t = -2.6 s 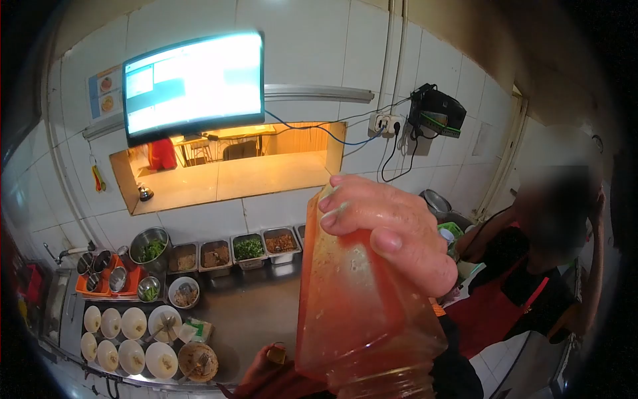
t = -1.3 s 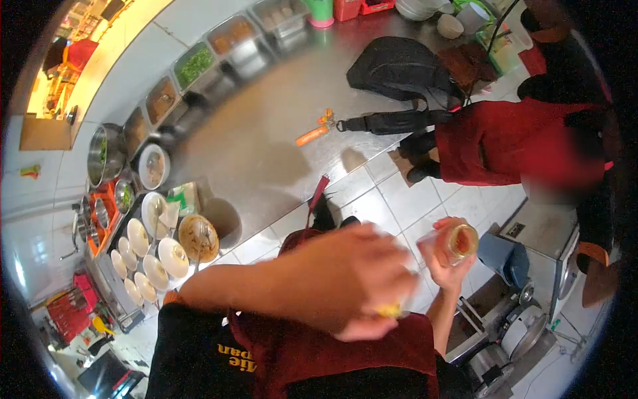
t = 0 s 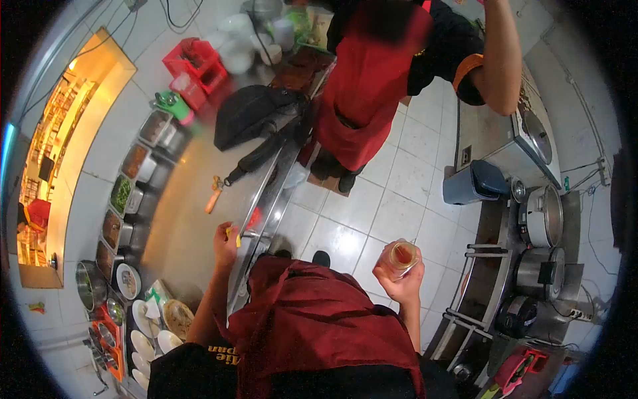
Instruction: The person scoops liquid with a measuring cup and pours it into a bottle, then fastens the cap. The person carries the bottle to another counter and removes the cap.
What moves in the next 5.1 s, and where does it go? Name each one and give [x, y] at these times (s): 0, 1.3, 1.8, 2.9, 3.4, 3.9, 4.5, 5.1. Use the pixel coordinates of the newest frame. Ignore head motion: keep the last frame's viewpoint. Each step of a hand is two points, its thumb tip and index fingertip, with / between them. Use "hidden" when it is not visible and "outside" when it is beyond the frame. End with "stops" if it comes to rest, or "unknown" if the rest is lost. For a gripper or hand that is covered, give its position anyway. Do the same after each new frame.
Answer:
yellow square bottle cap: [233, 236] [271, 246] [280, 250] [270, 253] [269, 254] [269, 252] stops
left hand: [235, 228]/[232, 225] [257, 236]/[266, 234] [268, 232]/[277, 234] [259, 235]/[266, 237] [257, 236]/[265, 238] [257, 235]/[265, 237] [257, 234]/[264, 236] [258, 231]/[267, 232]

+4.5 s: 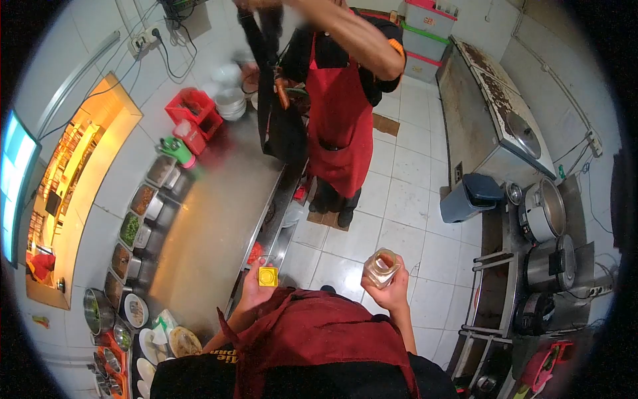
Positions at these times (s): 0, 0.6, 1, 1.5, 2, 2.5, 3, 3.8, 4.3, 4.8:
clear square bottle: [382, 267] [386, 265] [385, 265] [385, 264] [385, 265] [386, 267] [384, 272] [344, 339] outside hidden
yellow square bottle cap: [268, 276] [270, 273] [270, 272] [271, 270] [267, 266] [238, 254] [252, 256] hidden hidden hidden
left hand: [256, 260]/[262, 262] [257, 257]/[265, 258] [259, 255]/[266, 256] [260, 254]/[266, 255] [255, 251]/[262, 253] [231, 241]/[235, 243] [247, 242]/[250, 243] [234, 258]/[233, 261] [230, 261]/[229, 266] [229, 260]/[231, 265]
right hand: [363, 279]/[381, 254] [367, 276]/[385, 253] [366, 276]/[385, 252] [365, 277]/[384, 252] [365, 278]/[385, 253] [368, 277]/[387, 253] [365, 283]/[383, 258] [304, 330]/[325, 267] [296, 338]/[241, 373] unknown

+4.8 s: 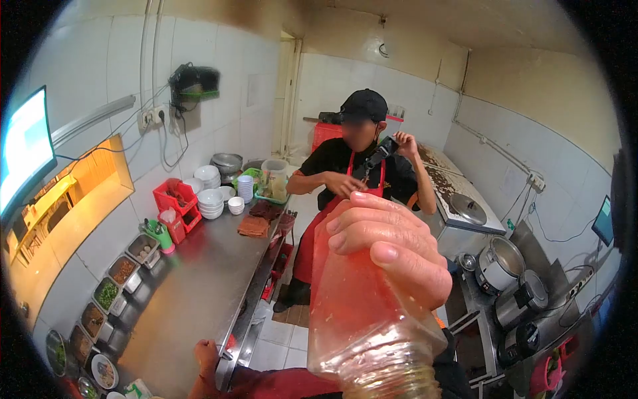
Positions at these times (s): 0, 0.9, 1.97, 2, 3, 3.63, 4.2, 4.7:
clear square bottle: [371, 304] [425, 268] [455, 263] [455, 263] [298, 310] [319, 335] [348, 337] [338, 330]
yellow square bottle cap: hidden hidden hidden hidden [237, 308] [306, 317] [329, 341] [325, 308]
left hand: [209, 341]/[211, 346] [208, 339]/[207, 344] [208, 338]/[207, 345] [208, 337]/[206, 344] [222, 289]/[231, 289] [320, 324]/[318, 318] [336, 349]/[349, 340] [335, 317]/[337, 308]
right hand: [344, 283]/[361, 245] [395, 244]/[441, 211] [422, 245]/[483, 204] [420, 244]/[480, 203] [298, 324]/[298, 286] [313, 340]/[314, 316] [342, 357]/[319, 336] [326, 338]/[321, 316]

